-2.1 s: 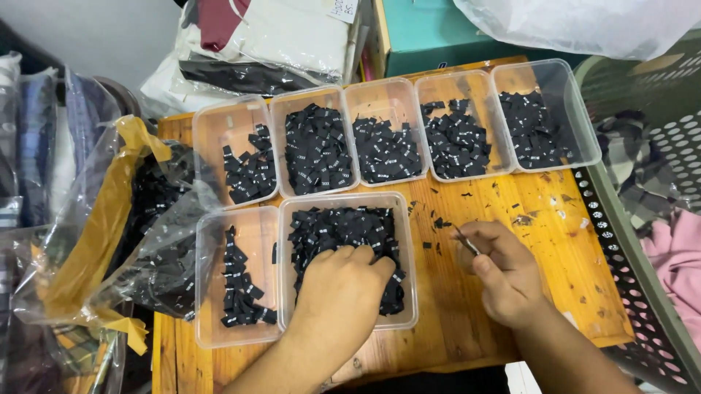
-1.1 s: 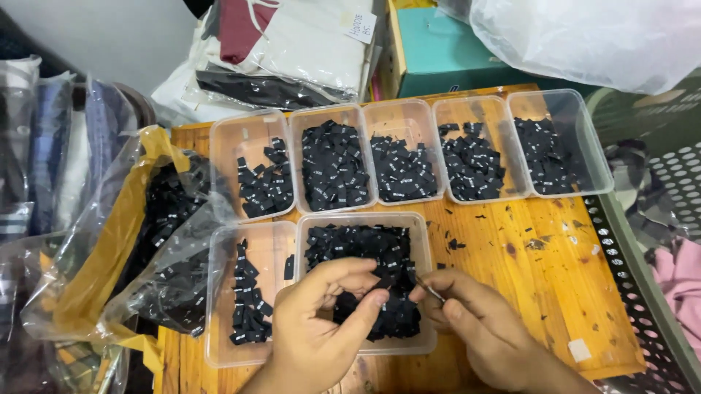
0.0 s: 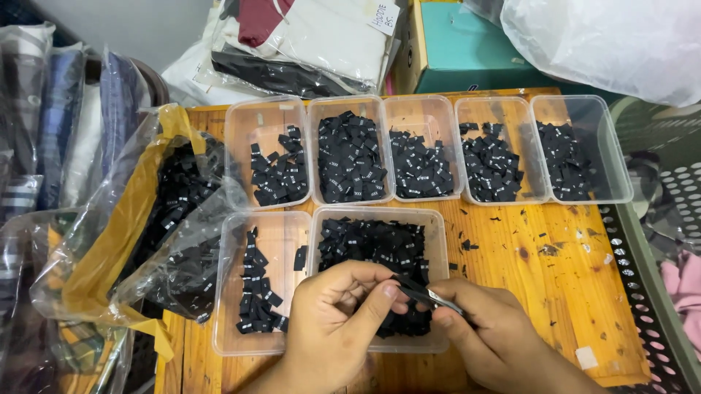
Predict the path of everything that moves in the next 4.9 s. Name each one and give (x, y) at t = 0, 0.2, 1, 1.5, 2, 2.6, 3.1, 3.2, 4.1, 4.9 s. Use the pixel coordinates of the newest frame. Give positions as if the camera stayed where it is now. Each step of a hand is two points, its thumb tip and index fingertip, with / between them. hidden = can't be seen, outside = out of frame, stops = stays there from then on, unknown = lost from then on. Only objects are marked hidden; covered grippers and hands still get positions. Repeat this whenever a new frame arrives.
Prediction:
black thread snips: (434, 298) (434, 297) (429, 296) (428, 295) (428, 295) (428, 295) (429, 297) (430, 297) (461, 321) (469, 309)
small black fabric label: (398, 281) (398, 283) (396, 283) (397, 283) (399, 283) (401, 286) (402, 286) (403, 287) (437, 309) (441, 329)
left hand: (394, 289)/(397, 284) (398, 291)/(401, 285) (397, 290)/(398, 291) (396, 289)/(398, 288) (396, 287)/(398, 288) (399, 291)/(404, 295) (401, 292)/(401, 292) (401, 292)/(402, 294) (435, 310)/(435, 321) (445, 339)/(443, 293)
right hand: (440, 315)/(419, 300) (438, 313)/(418, 298) (434, 310)/(417, 300) (431, 310)/(415, 296) (431, 310)/(415, 296) (429, 312)/(412, 299) (430, 311)/(414, 298) (431, 312)/(414, 299) (462, 336)/(447, 317) (455, 323)/(444, 312)

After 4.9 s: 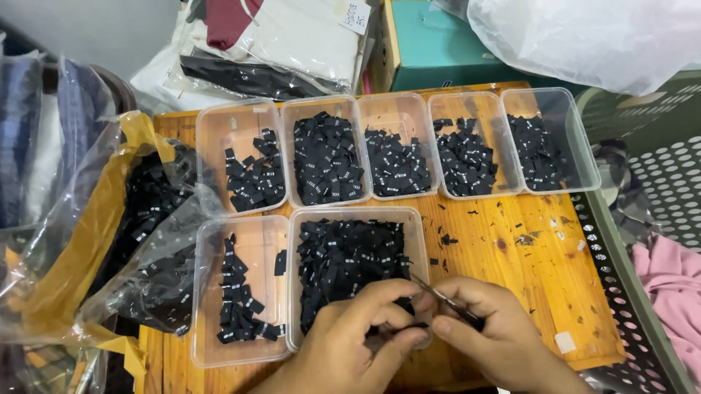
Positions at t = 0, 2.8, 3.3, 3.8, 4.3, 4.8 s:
black thread snips: (449, 303) (576, 188) (548, 202) (538, 208) (454, 251) (454, 234)
left hand: (423, 335)/(420, 289) (491, 225)/(542, 164) (302, 289)/(325, 281) (320, 272)/(323, 281) (340, 285)/(342, 256) (331, 280)/(347, 247)
right hand: (436, 317)/(425, 307) (557, 184)/(551, 175) (529, 202)/(510, 189) (517, 208)/(500, 194) (431, 254)/(411, 253) (422, 243)/(413, 232)

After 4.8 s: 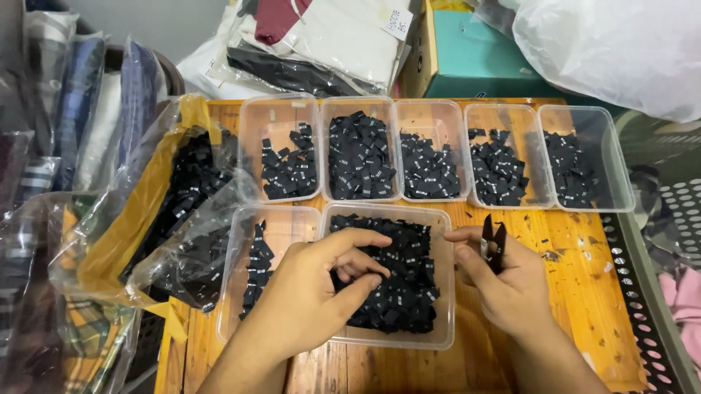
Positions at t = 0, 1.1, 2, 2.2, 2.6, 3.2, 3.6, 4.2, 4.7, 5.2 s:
black thread snips: (492, 245) (494, 251) (501, 254) (502, 253) (498, 253) (497, 247) (495, 246) (498, 249) (491, 254) (503, 261)
left hand: (372, 277)/(391, 246) (349, 266)/(365, 246) (336, 272)/(359, 274) (360, 259)/(366, 268) (382, 275)/(375, 253) (390, 284)/(374, 259) (383, 266)/(386, 250) (375, 260)/(384, 247) (297, 254)/(304, 245) (350, 288)/(372, 278)
right hand: (459, 251)/(449, 240) (462, 244)/(455, 234) (470, 245)/(464, 234) (471, 244)/(466, 233) (464, 247)/(461, 234) (465, 246)/(458, 233) (466, 243)/(459, 230) (469, 246)/(461, 234) (475, 256)/(457, 236) (479, 255)/(467, 238)

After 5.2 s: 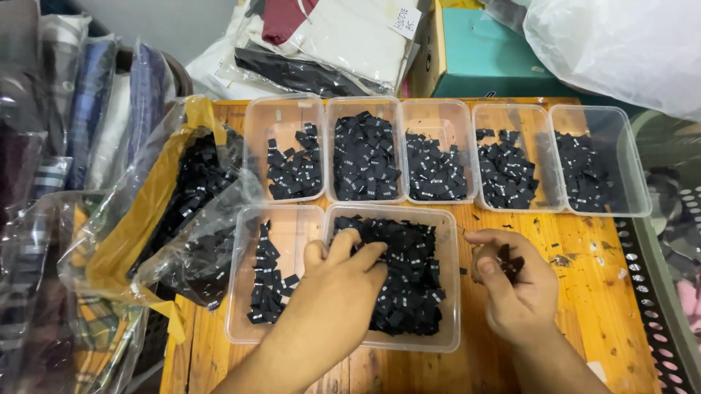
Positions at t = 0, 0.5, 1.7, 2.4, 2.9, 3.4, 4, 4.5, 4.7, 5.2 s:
black thread snips: (509, 265) (516, 267) (501, 287) (477, 312) (475, 306) (445, 294) (431, 296) stops
small black fabric label: hidden hidden (410, 300) (416, 293) (426, 299) (397, 272) (408, 279) (411, 282) stops
left hand: (353, 289)/(375, 280) (378, 278)/(389, 267) (403, 305)/(404, 306) (420, 297)/(418, 268) (427, 300)/(433, 285) (407, 281)/(407, 256) (403, 284)/(402, 269) (407, 287)/(405, 273) stops
right hand: (484, 258)/(473, 241) (489, 261)/(478, 243) (471, 275)/(461, 259) (438, 312)/(430, 293) (438, 303)/(436, 304) (455, 309)/(424, 304) (430, 314)/(419, 300) (429, 315)/(418, 296) stops

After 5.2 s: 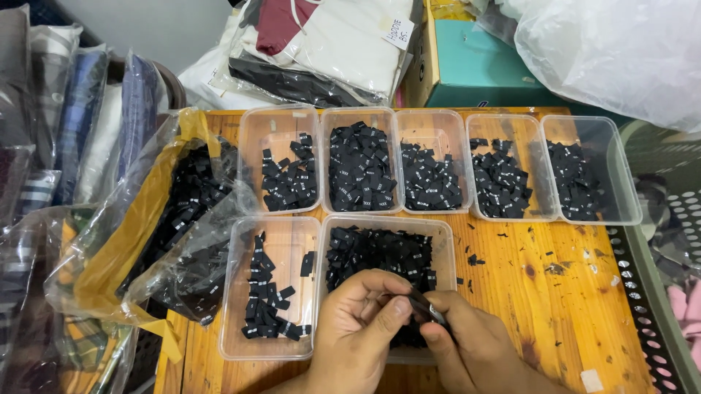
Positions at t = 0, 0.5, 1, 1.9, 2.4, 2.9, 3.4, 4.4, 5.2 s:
black thread snips: (432, 311) (431, 311) (432, 312) (434, 313) (435, 312) (470, 302) (448, 326) (497, 279) (480, 308)
small black fabric label: (412, 297) (413, 297) (412, 298) (414, 301) (415, 302) (429, 311) (404, 338) hidden hidden
left hand: (406, 302)/(404, 289) (407, 303)/(407, 290) (406, 303)/(406, 292) (406, 301)/(407, 293) (406, 303)/(407, 294) (422, 318)/(402, 282) (410, 352)/(417, 275) (381, 323)/(378, 295) (421, 318)/(428, 299)
right hand: (428, 328)/(419, 307) (430, 329)/(420, 306) (430, 329)/(421, 304) (432, 327)/(421, 306) (432, 329)/(420, 302) (445, 309)/(434, 295) (413, 339)/(413, 335) (463, 294)/(450, 283) (436, 313)/(433, 308)

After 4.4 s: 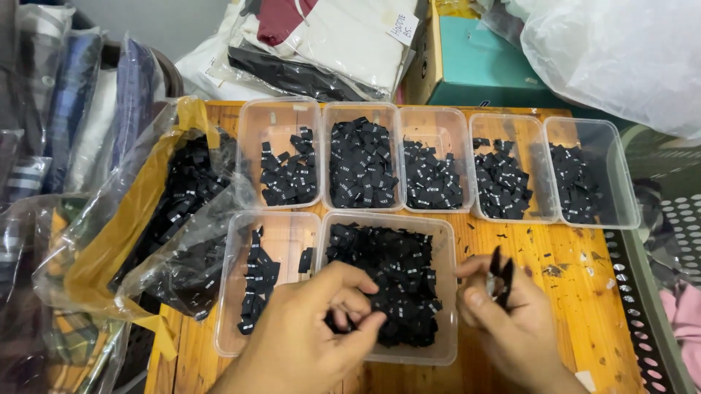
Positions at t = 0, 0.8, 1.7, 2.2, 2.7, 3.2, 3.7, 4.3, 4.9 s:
black thread snips: (499, 279) (482, 308) (438, 314) (436, 314) (436, 313) (440, 312) (436, 318) (434, 320) (496, 245)
small black fabric label: hidden (425, 312) (407, 305) (408, 305) (407, 305) (410, 304) (411, 314) (409, 316) hidden
left hand: (383, 321)/(380, 293) (424, 317)/(432, 298) (396, 303)/(401, 303) (396, 302)/(398, 302) (396, 302)/(398, 302) (398, 303)/(404, 308) (402, 312)/(407, 315) (400, 314)/(402, 320) (300, 276)/(307, 275)
right hand: (465, 294)/(451, 282) (437, 313)/(434, 307) (433, 329)/(422, 308) (433, 330)/(423, 307) (433, 330)/(423, 307) (440, 325)/(426, 307) (432, 333)/(420, 312) (429, 336)/(420, 313) (506, 254)/(471, 261)

